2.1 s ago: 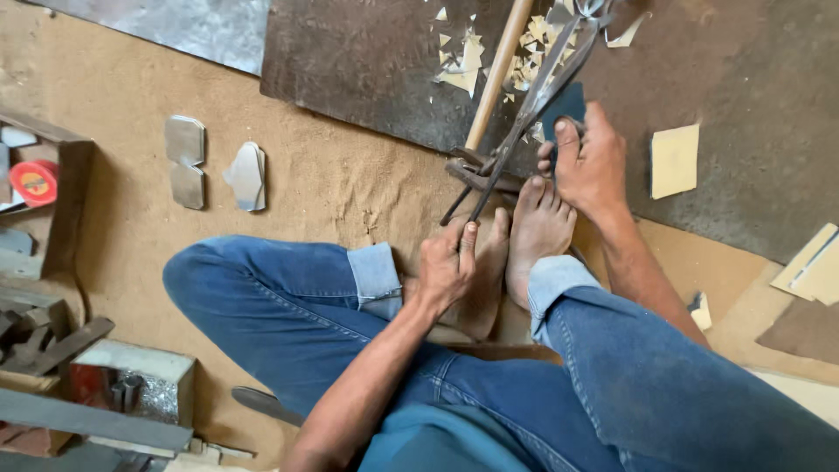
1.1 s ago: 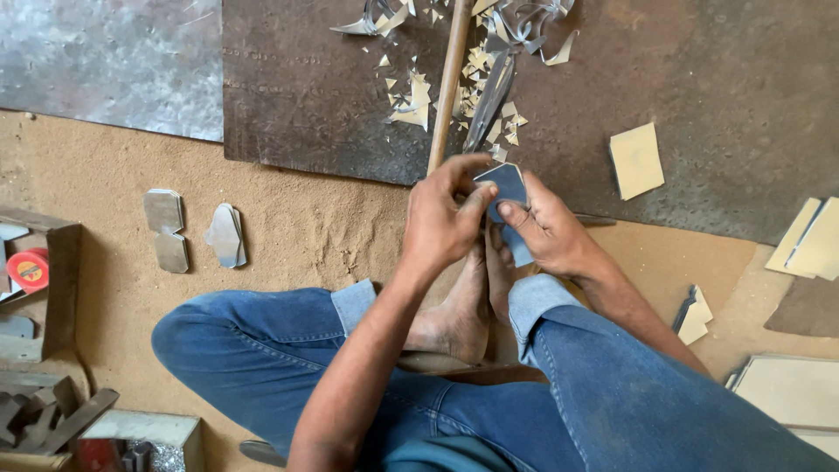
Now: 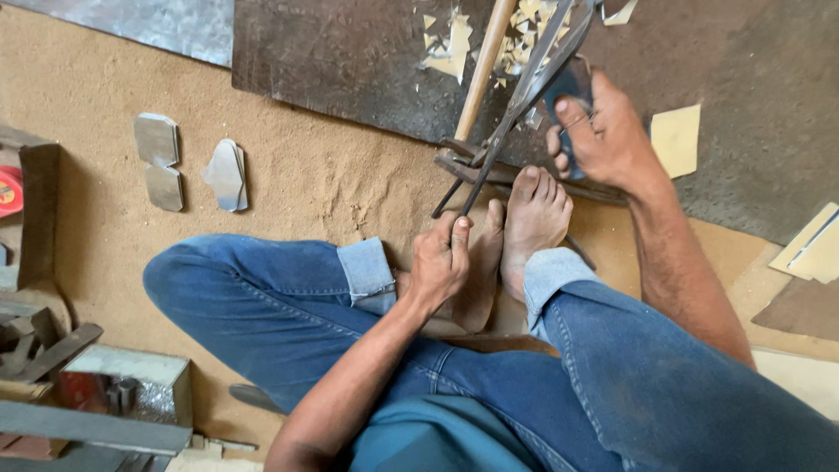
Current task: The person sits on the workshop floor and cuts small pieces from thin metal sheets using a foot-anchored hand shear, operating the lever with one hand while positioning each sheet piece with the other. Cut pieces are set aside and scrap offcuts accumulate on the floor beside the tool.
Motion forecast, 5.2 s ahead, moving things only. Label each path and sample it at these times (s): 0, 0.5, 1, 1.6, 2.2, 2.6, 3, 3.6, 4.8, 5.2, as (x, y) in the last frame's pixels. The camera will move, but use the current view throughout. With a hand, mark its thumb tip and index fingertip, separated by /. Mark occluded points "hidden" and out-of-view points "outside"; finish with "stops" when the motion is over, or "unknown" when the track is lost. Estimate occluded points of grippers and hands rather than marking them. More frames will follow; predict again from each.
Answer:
long iron hand shear: (514, 111) (514, 110) (517, 115) (517, 116) (521, 110) (536, 99) (536, 99) (516, 111) (519, 120) (521, 112)
metal piece with clipped corners: (569, 111) (573, 105) (567, 114) (570, 113) (570, 114) (595, 131) (567, 179) (630, 66) (572, 98) (586, 151)
left hand: (464, 218)/(467, 224) (464, 219)/(462, 228) (469, 228)/(471, 231) (466, 220)/(462, 230) (463, 212)/(460, 221) (525, 214)/(512, 185) (521, 201)/(508, 211) (469, 222)/(461, 215) (471, 233)/(452, 186) (478, 213)/(463, 168)
right hand: (555, 101)/(555, 95) (559, 100)/(558, 92) (557, 104)/(554, 86) (558, 105)/(556, 88) (557, 104)/(556, 100) (602, 111)/(592, 99) (566, 194)/(596, 128) (595, 86)/(661, 41) (551, 114)/(606, 72) (592, 136)/(559, 160)

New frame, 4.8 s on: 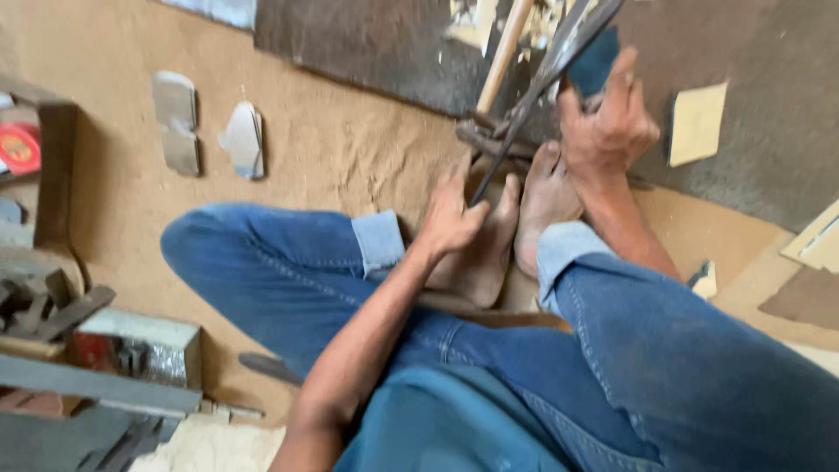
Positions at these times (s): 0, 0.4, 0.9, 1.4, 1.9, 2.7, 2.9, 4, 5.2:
long iron hand shear: (536, 92) (542, 78) (551, 73) (539, 80) (539, 87) (540, 78) (540, 77) (536, 83) (536, 83)
metal piece with clipped corners: (593, 68) (603, 123) (574, 158) (622, 69) (599, 78) (594, 77) (610, 96) (176, 138) (184, 154)
left hand: (482, 207)/(464, 159) (492, 182)/(479, 135) (562, 123)/(565, 110) (482, 196)/(479, 188) (482, 198)/(468, 149) (483, 180)/(470, 153) (487, 187)/(470, 155) (187, 138)/(168, 133) (186, 165)/(148, 151)
right hand: (570, 85)/(630, 41) (612, 106)/(576, 132) (573, 155)/(557, 128) (620, 53)/(614, 48) (594, 62)/(590, 56) (590, 65)/(587, 61) (611, 71)/(605, 64) (542, 142)/(545, 136) (588, 145)/(598, 132)

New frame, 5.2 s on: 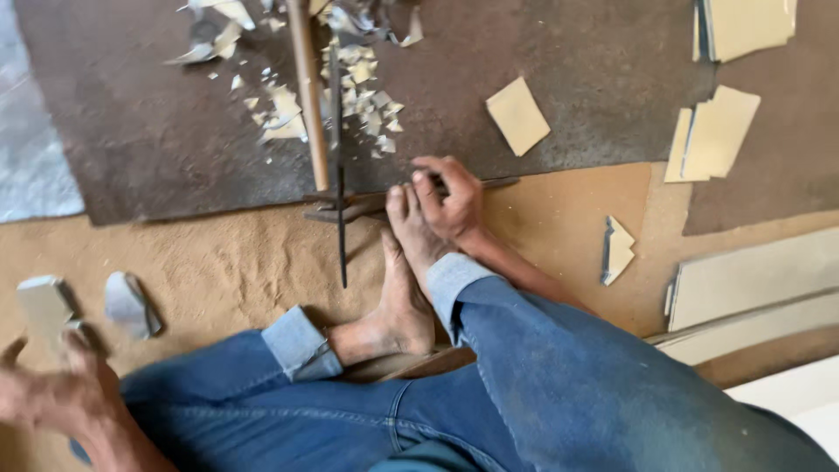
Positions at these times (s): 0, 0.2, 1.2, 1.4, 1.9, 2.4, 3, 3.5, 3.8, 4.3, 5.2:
small bunch of rectangular metal sheets: (518, 115) (518, 115) (515, 110) (527, 110) (529, 122) (534, 126) (546, 129) (462, 167) (461, 159) (463, 136) (469, 164)
rectangular metal sheet: hidden hidden hidden hidden hidden hidden (525, 116) (533, 122) (539, 125) (466, 137) hidden
left hand: (81, 345)/(36, 349) (216, 305)/(195, 273) (461, 235)/(459, 220) (463, 230)/(461, 215) (461, 230)/(459, 215) (460, 230)/(458, 214) (459, 220)/(456, 199) (441, 177)/(440, 166) (442, 170)/(435, 152) (442, 140)/(446, 125) (448, 157)/(450, 148)
right hand: (423, 172)/(424, 159) (499, 139)/(508, 125) (502, 139)/(547, 86) (513, 141)/(562, 90) (515, 149)/(564, 101) (518, 152)/(571, 107) (518, 151)/(576, 112) (514, 149)/(562, 110) (536, 141)/(556, 127) (490, 144)/(492, 130) (484, 171)/(482, 161)

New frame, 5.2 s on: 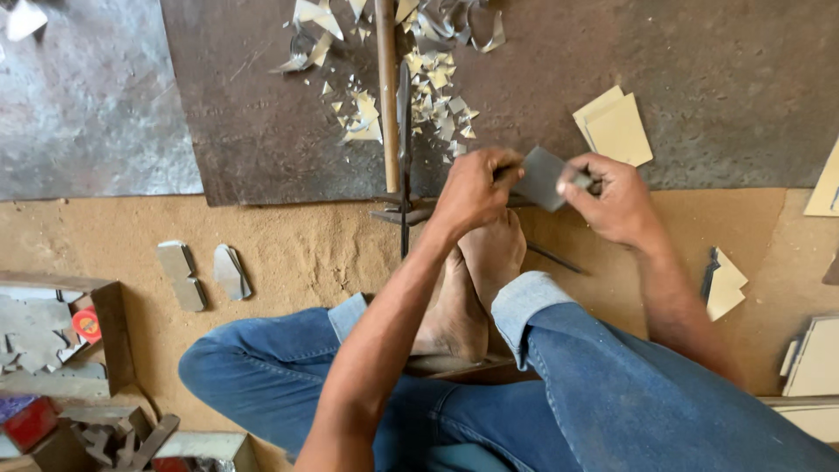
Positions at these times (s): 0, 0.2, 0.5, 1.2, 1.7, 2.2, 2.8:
long iron hand shear: (405, 151) (405, 151) (405, 151) (418, 149) (416, 166) (429, 158) (430, 155)
small bunch of rectangular metal sheets: (543, 178) (523, 209) (489, 217) (469, 88) (440, 114) (439, 115) (444, 122)
left hand: (519, 170)/(524, 160) (502, 198)/(507, 190) (467, 226)/(471, 193) (418, 258)/(417, 247) (417, 259)/(393, 225) (419, 255)/(412, 229) (425, 250)/(415, 230)
right hand: (560, 186)/(559, 175) (529, 220)/(530, 197) (486, 225)/(470, 197) (447, 97)/(457, 59) (421, 125)/(427, 85) (420, 124)/(432, 93) (428, 135)/(430, 99)

